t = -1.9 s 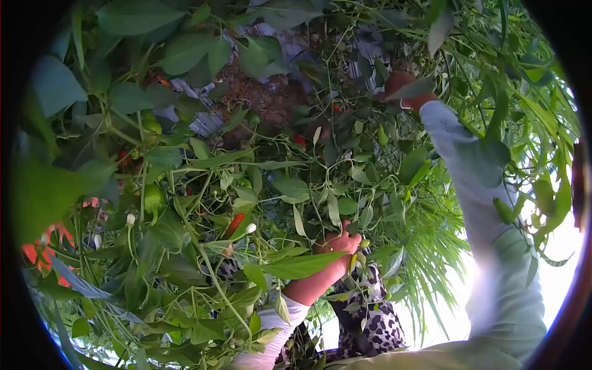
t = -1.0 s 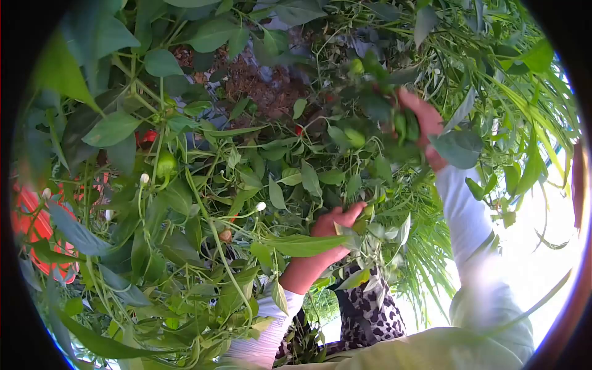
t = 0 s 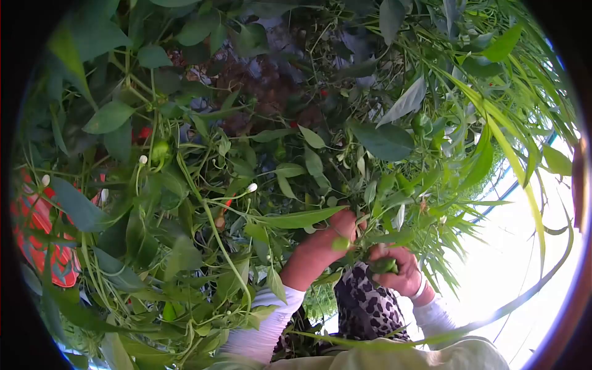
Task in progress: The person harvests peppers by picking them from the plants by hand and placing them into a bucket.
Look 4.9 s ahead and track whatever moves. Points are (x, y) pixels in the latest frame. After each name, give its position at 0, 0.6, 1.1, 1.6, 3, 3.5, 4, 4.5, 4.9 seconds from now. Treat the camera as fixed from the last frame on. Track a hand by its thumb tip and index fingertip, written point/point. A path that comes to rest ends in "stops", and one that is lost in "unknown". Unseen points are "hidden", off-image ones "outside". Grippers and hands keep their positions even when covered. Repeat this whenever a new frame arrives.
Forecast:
handful of green peppers: (383, 265) hidden hidden hidden hidden (451, 167) (466, 149) (469, 165) (464, 229)
left hand: (357, 233)/(358, 220) (334, 231)/(341, 225) (339, 238)/(344, 225) (341, 233)/(341, 226) (336, 231)/(346, 220) (335, 233)/(343, 218) (307, 236)/(323, 212) (449, 248)/(458, 221) (483, 202)/(475, 171)
right hand: (377, 284)/(371, 271) (419, 50)/(415, 45) (392, 98)/(396, 88) (382, 99)/(384, 83) (397, 125)/(380, 106) (464, 171)/(452, 125) (482, 137)/(464, 118) (475, 148)/(475, 132) (436, 210)/(438, 175)

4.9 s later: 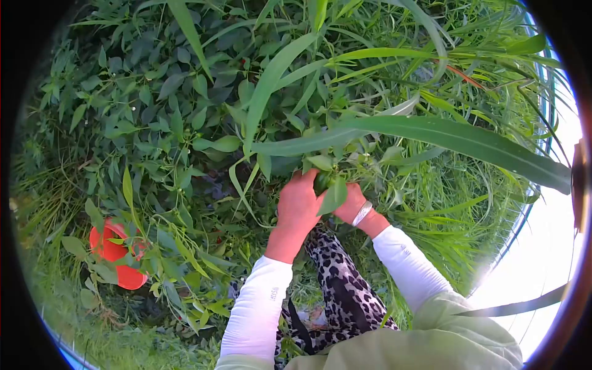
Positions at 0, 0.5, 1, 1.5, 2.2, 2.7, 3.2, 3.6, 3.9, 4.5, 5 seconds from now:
handful of green peppers: (337, 209) (328, 263) (232, 330) (106, 344) hidden hidden hidden hidden hidden hidden hidden
broad-leaved weed stalk: (91, 254) (91, 254) (91, 254) (91, 254) (121, 230) (123, 249) (229, 335) hidden hidden hidden hidden
left hand: (331, 188)/(317, 175) (285, 229)/(287, 239) (209, 343)/(215, 309) (120, 345)/(116, 330) (110, 260)/(119, 253) (113, 271)/(118, 271) outside (172, 341)/(167, 333) (119, 296)/(118, 284) (136, 179)/(138, 173) (153, 218)/(144, 211)
right hand: (322, 204)/(323, 185) (319, 267)/(307, 253) (223, 333)/(215, 314) (113, 351)/(98, 334) (117, 256)/(121, 250) (135, 302)/(141, 298) (149, 276)/(137, 258) (205, 275)/(218, 262) (248, 315)/(247, 305) (225, 306)/(219, 276) (198, 190)/(200, 182)

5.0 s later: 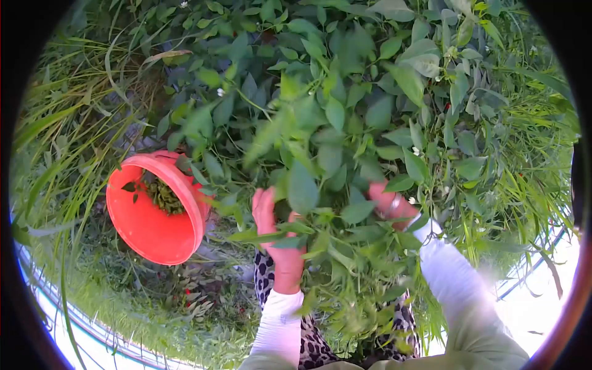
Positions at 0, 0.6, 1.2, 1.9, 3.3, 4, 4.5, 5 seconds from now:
handful of green peppers: hidden (423, 181) (457, 197) (461, 246) hidden hidden (353, 273) (355, 272)
left hand: (301, 210)/(278, 190) (387, 270)/(396, 224) (409, 267)/(410, 229) (409, 274)/(411, 251) (397, 286)/(405, 275) (403, 284)/(412, 273) (405, 280)/(414, 266) (399, 284)/(407, 270)
right hand: (359, 193)/(355, 181) (401, 280)/(397, 263) (457, 208)/(457, 177) (459, 252)/(462, 234) (366, 272)/(363, 266) (367, 276)/(364, 270) (361, 279)/(345, 269) (359, 273)/(349, 265)

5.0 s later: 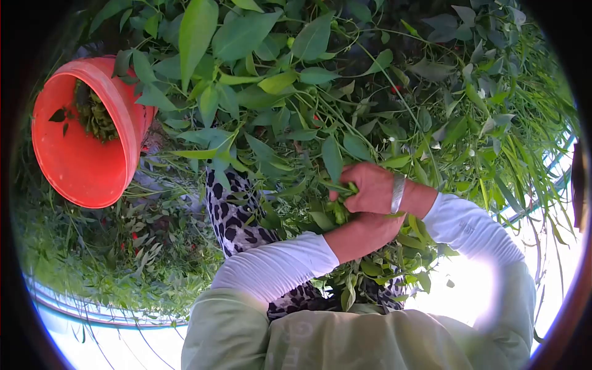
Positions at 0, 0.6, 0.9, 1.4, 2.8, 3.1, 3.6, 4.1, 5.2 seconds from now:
handful of green peppers: (342, 202) (327, 192) (331, 201) (109, 263) hidden hidden hidden hidden hidden
handful of green peppers: hidden hidden hidden hidden hidden (285, 127) (285, 127) (277, 114) (291, 119)
left hand: (387, 222)/(397, 206) (400, 203)/(401, 180) (378, 194)/(390, 184) (404, 202)/(402, 183) (401, 227)/(403, 208) (411, 221)/(421, 193) (414, 206)/(418, 194) (387, 230)/(399, 212) (399, 213)/(405, 205)
right hand: (350, 204)/(336, 193) (329, 204)/(315, 188) (343, 215)/(319, 191) (125, 293)/(103, 248) (319, 156)/(305, 139) (435, 214)/(431, 191) (422, 295)/(416, 279) (293, 138)/(294, 112) (260, 110)/(268, 114)

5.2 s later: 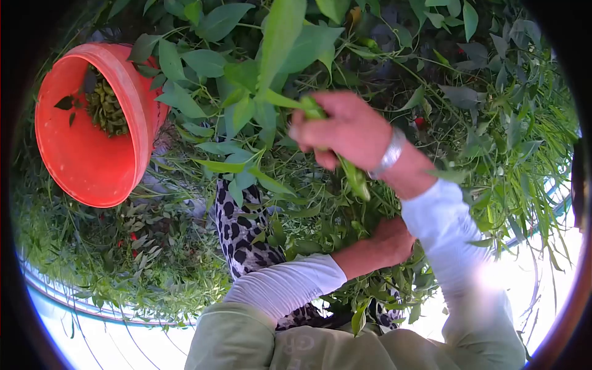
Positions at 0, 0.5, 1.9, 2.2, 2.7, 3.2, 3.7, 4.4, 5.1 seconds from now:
handful of green peppers: (335, 148) hidden (299, 137) (283, 118) (289, 175) (285, 207) (271, 268) hidden hidden
left hand: (411, 240)/(417, 232) (398, 256)/(409, 247) (414, 241)/(421, 225) (419, 231)/(424, 214) (428, 224)/(431, 209) (406, 223)/(409, 208) (421, 238)/(423, 223) (433, 241)/(448, 217) (395, 250)/(408, 228)
right hand: (298, 132)/(303, 136) (311, 173)/(317, 169) (258, 97)/(257, 88) (264, 106)/(262, 79) (305, 195)/(281, 172) (295, 227)/(282, 203) (295, 279)/(275, 258) (225, 110)/(206, 87) (296, 141)/(290, 128)

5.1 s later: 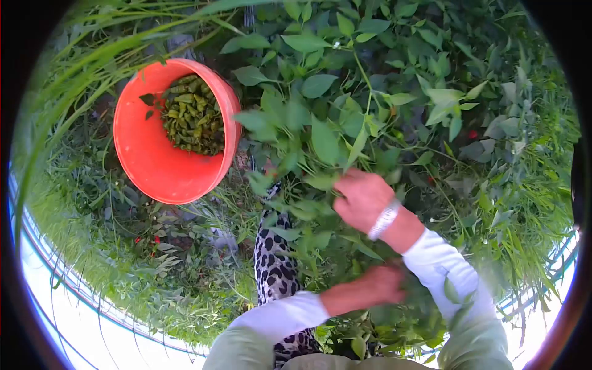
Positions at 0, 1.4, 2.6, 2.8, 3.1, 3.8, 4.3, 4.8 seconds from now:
handful of green peppers: hidden hidden (456, 204) (477, 231) (472, 308) (427, 266) (450, 280) (444, 209)
left hand: (394, 293)/(406, 277) (418, 197)/(433, 174) (405, 240)/(422, 220) (405, 242)/(420, 222) (402, 243)/(422, 225) (418, 242)/(419, 229) (410, 240)/(408, 229) (412, 240)/(410, 229)
right hand: (341, 197)/(339, 188) (393, 289)/(387, 281) (454, 221)/(461, 205) (471, 239)/(472, 223) (475, 306)/(460, 309) (434, 246)/(420, 259) (459, 261)/(443, 270) (439, 210)/(444, 195)

